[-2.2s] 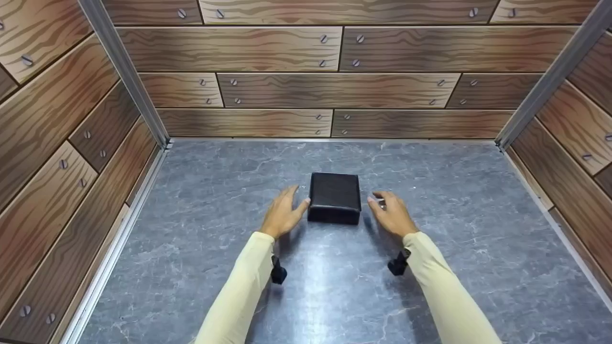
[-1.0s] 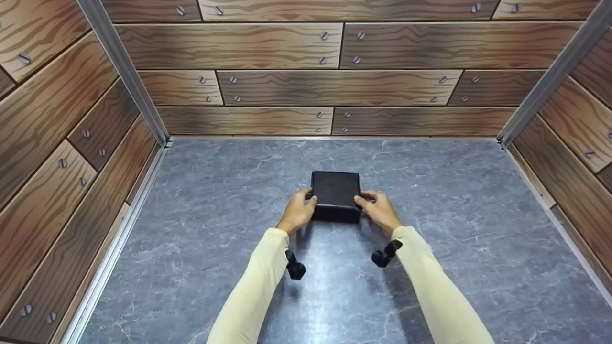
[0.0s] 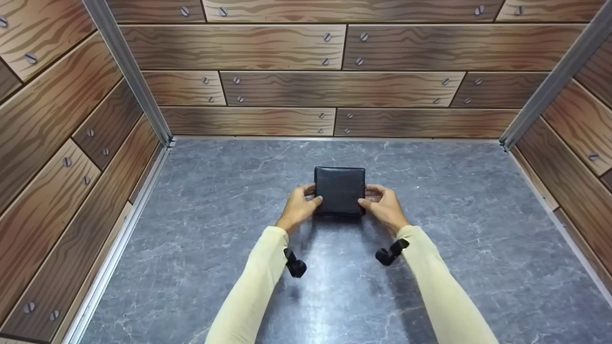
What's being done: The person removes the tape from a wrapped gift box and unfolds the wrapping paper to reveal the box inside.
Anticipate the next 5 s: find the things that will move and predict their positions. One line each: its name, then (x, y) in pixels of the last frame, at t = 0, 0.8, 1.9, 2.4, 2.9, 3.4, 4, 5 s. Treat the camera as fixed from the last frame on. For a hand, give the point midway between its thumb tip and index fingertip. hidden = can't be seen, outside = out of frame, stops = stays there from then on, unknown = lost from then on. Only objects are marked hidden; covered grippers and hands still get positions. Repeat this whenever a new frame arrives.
gift box wrapped in black paper: (339, 191) (339, 190) (342, 191) (344, 193) (341, 199) (340, 204) stops
left hand: (328, 195) (324, 189) (322, 189) (324, 190) (325, 191) (329, 202) (329, 207) (344, 206)

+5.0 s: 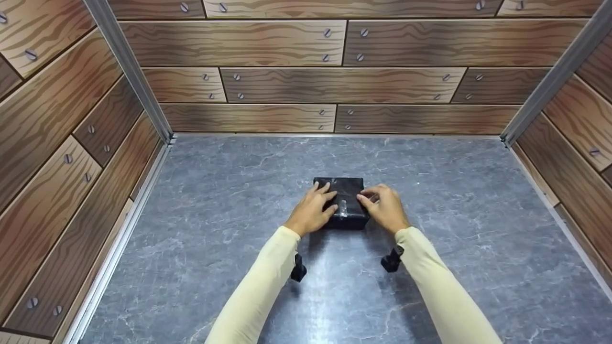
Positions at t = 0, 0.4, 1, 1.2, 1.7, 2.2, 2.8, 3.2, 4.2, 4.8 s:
right hand: (365, 200) (366, 199) (367, 199) (367, 198) (366, 200) (368, 199) (371, 198) (374, 198) (379, 198) (383, 198)

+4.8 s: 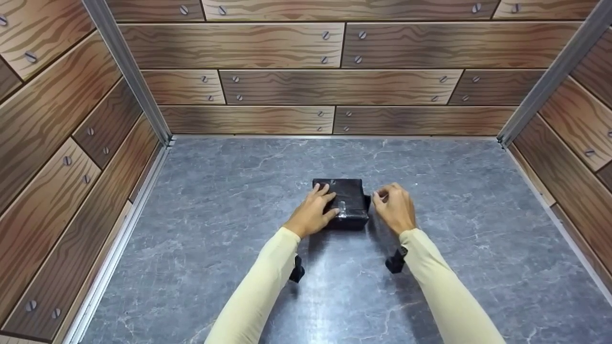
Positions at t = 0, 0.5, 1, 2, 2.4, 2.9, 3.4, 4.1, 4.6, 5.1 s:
right hand: (382, 198) (387, 199) (378, 198) (367, 210) (369, 206) (362, 202) (365, 202) (366, 202) (362, 194) (352, 197)

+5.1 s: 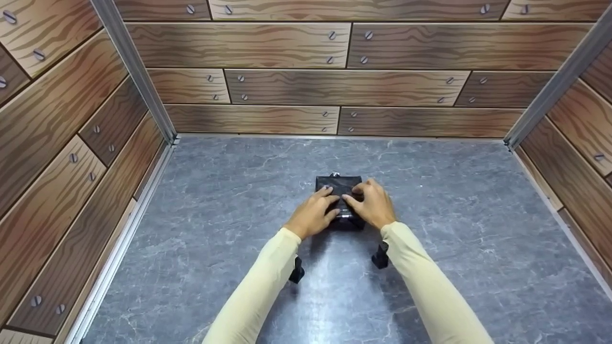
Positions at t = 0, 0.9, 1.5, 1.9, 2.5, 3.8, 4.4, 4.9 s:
right hand: (356, 198) (356, 199) (357, 197) (361, 198) (365, 198) (380, 200) stops

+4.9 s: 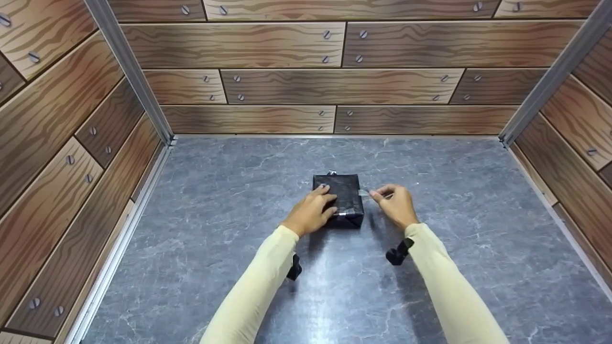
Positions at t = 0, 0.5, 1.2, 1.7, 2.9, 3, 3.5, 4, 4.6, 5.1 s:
right hand: (380, 198) (377, 198) (361, 212) (368, 206) (361, 209) (360, 211) (362, 210) (364, 209) (364, 198) (359, 193)

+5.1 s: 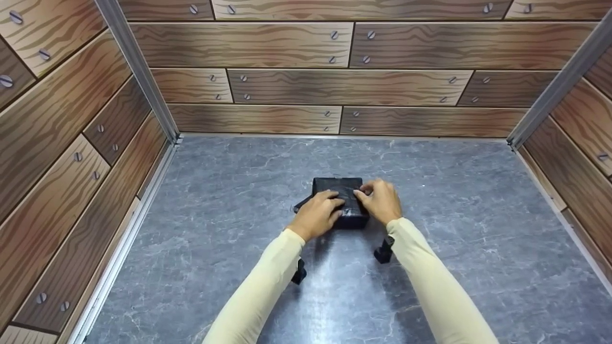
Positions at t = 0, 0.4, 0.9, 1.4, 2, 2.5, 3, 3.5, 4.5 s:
left hand: (351, 209) (351, 209) (351, 209) (351, 209) (351, 209) (351, 208) (351, 208) (351, 208) (320, 203)
right hand: (364, 195) (364, 195) (368, 196) (377, 196) (382, 197) (385, 195) (387, 194) (382, 197) (376, 206)

